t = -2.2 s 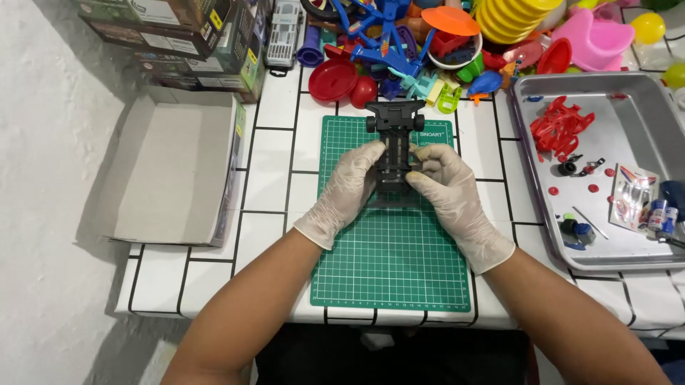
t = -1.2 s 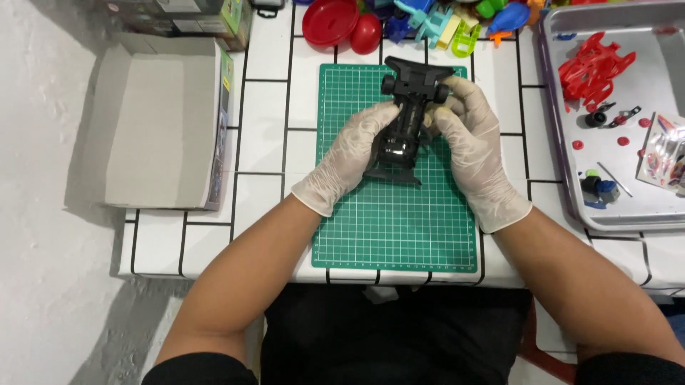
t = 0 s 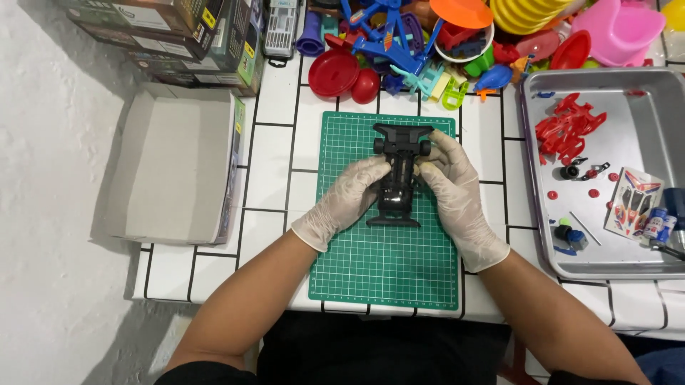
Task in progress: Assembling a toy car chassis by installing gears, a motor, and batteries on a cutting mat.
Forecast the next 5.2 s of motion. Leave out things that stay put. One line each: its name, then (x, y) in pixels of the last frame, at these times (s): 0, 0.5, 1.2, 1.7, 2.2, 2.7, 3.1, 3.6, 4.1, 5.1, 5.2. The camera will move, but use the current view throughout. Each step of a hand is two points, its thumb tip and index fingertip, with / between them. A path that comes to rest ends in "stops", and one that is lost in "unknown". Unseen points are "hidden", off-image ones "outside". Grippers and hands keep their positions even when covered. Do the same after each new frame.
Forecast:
black toy car chassis: (399, 174) (397, 171) (399, 173) (398, 172) (398, 172) (398, 174) (399, 173) (400, 176) (399, 175) (401, 191) (405, 194)
small motor with blue cap: (577, 238) (577, 238) (577, 238) (577, 238) (577, 238) (577, 238) (577, 238) (579, 239) (582, 239) (455, 229) (429, 225)
left hand: (394, 172)/(402, 153) (400, 181)/(404, 156) (402, 171)/(402, 155) (399, 168)/(397, 154) (398, 169)/(400, 155) (395, 167)/(396, 155) (396, 168)/(395, 155) (388, 165)/(414, 165) (387, 165)/(412, 165) (387, 182)/(415, 180) (397, 189)/(408, 174)
right hand: (421, 165)/(430, 134) (419, 167)/(424, 144) (408, 174)/(427, 137) (413, 171)/(427, 162) (409, 170)/(425, 158) (407, 171)/(431, 144) (412, 172)/(428, 165) (566, 214)/(561, 196) (574, 252)/(586, 235) (452, 245)/(450, 224) (421, 244)/(427, 217)

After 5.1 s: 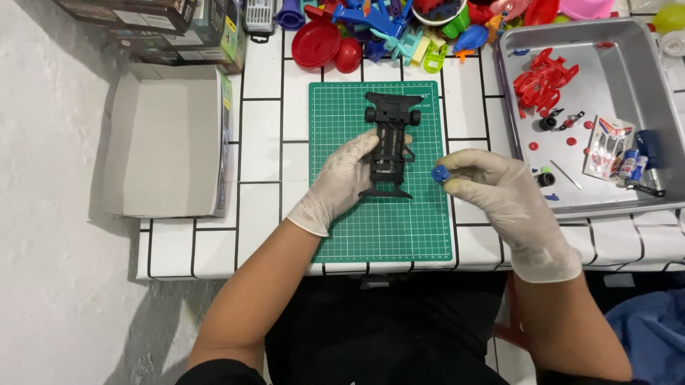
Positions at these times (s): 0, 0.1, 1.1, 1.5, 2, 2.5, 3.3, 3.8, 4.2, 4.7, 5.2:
black toy car chassis: (390, 143) (393, 148) (392, 145) (391, 145) (392, 145) (392, 145) (390, 139) (389, 141) (387, 137) (385, 138) (382, 131)
small motor with blue cap: (442, 173) (418, 172) (394, 170) (392, 170) (392, 170) (394, 173) (394, 165) (391, 163) (388, 159) (385, 158) (383, 155)
left hand: (375, 135)/(402, 132) (385, 144)/(395, 129) (386, 147)/(397, 127) (387, 146)/(396, 125) (390, 156)/(398, 128) (397, 167)/(404, 125) (396, 165)/(405, 120) (398, 165)/(403, 116) (394, 161)/(393, 113) stops
right hand: (441, 186)/(437, 167) (412, 188)/(415, 163) (396, 177)/(395, 161) (393, 176)/(393, 159) (395, 177)/(393, 161) (396, 178)/(396, 164) (396, 172)/(396, 158) (407, 166)/(405, 158) (405, 164)/(401, 153) (411, 170)/(397, 155) (428, 163)/(421, 131)

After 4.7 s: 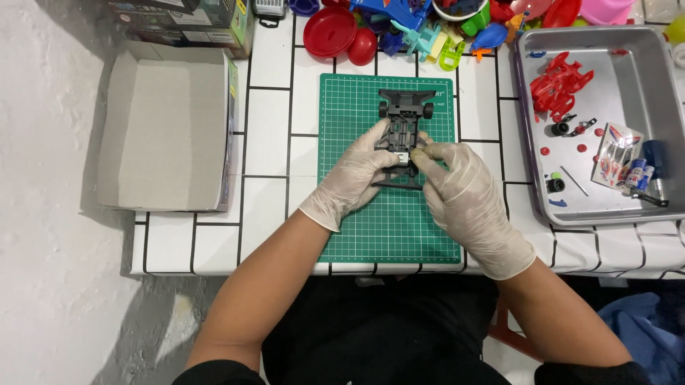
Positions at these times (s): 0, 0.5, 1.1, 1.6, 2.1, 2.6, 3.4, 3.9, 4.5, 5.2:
black toy car chassis: (404, 138) (402, 131) (416, 79) (422, 83) (420, 81) (407, 74) (424, 101) (422, 105) (421, 103) (407, 84)
small motor with blue cap: (401, 158) (401, 156) (410, 103) (409, 102) (407, 105) (402, 102) (415, 125) (414, 128) (410, 127) (401, 111)
left hand: (414, 162)/(408, 110) (409, 164)/(416, 110) (415, 111)/(409, 71) (413, 106)/(412, 82) (412, 111)/(408, 87) (407, 106)/(400, 84) (421, 128)/(420, 92) (420, 131)/(420, 96) (410, 125)/(410, 93) (399, 109)/(396, 79)
right hand: (428, 172)/(415, 156) (447, 166)/(443, 133) (406, 119)/(422, 81) (413, 98)/(412, 82) (414, 102)/(421, 74) (408, 112)/(412, 87) (431, 95)/(450, 56) (436, 93)/(449, 57) (442, 87)/(451, 53) (435, 94)/(451, 60)

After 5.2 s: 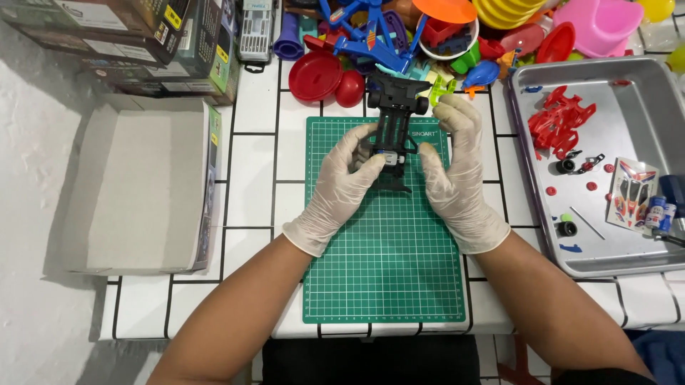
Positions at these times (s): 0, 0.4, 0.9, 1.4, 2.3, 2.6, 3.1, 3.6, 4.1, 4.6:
black toy car chassis: (393, 130) (386, 131) (387, 140) (417, 163) (420, 167) (403, 156) (381, 140) (369, 126) (373, 134) (373, 140)
small motor with blue cap: (389, 158) (387, 159) (387, 168) (417, 190) (419, 196) (404, 184) (382, 168) (370, 154) (374, 161) (374, 166)
blue and white AA battery: (655, 212) (655, 212) (655, 212) (655, 212) (634, 208) (631, 209) (582, 158) (414, 124) (393, 141) (377, 141)
left hand: (386, 157)/(381, 125) (387, 159)/(380, 128) (384, 166)/(380, 137) (411, 190)/(413, 150) (415, 194)/(416, 155) (395, 182)/(396, 144) (375, 165)/(374, 122) (370, 150)/(366, 107) (361, 141)/(368, 116) (363, 142)/(367, 116)
right hand: (422, 144)/(437, 106) (418, 150)/(422, 117) (472, 149)/(478, 134) outside (623, 218)/(646, 197) (622, 216)/(633, 200) (570, 163)/(585, 147) (415, 125)/(419, 112) (401, 148)/(409, 128) (386, 156)/(389, 137)

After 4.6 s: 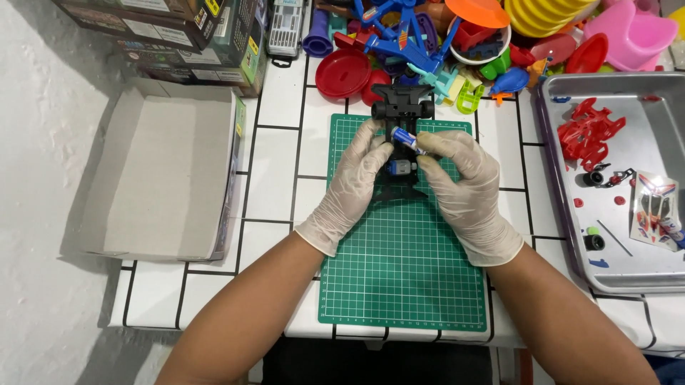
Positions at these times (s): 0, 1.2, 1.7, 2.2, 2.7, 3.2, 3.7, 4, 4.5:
blue and white AA battery: (409, 140) (403, 139) (404, 140) (404, 139) (405, 138) (396, 139) (393, 141) (392, 141) (396, 144)
left hand: (391, 142)/(396, 116) (400, 144)/(402, 119) (402, 146)/(407, 124) (401, 145)/(407, 128) (405, 141)/(406, 122) (404, 143)/(402, 124) (404, 144)/(401, 125) (404, 144)/(400, 127) (406, 147)/(401, 135)
right hand: (414, 157)/(419, 138) (402, 159)/(429, 127) (394, 159)/(413, 132) (390, 159)/(406, 137) (401, 151)/(412, 133) (411, 144)/(409, 130) (424, 149)/(421, 135) (423, 162)/(402, 158) (424, 166)/(406, 164)

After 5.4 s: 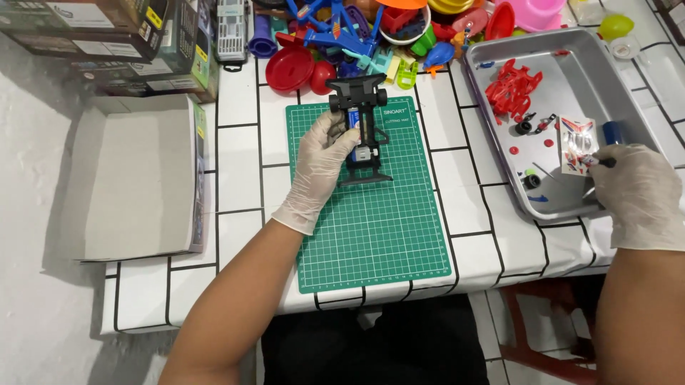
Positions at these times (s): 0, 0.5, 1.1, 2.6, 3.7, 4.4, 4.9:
black toy car chassis: (361, 127) (352, 124) (354, 122) (357, 128) (368, 145) stops
small motor with blue cap: (362, 154) (355, 149) (355, 147) (359, 153) (366, 170) stops
blue and white AA battery: (354, 125) (346, 121) (348, 120) (351, 126) (364, 142) stops
blue and white AA battery: (591, 161) (426, 120) (368, 119) (364, 126) (374, 142) stops
left hand: (359, 131)/(358, 112) (351, 127)/(351, 104) (361, 122)/(354, 102) (369, 128)/(359, 101) (373, 149)/(350, 102) stops
right hand: (594, 165)/(596, 158) (427, 130)/(425, 98) (364, 123)/(376, 103) (357, 127)/(369, 114) (374, 123)/(378, 109) stops

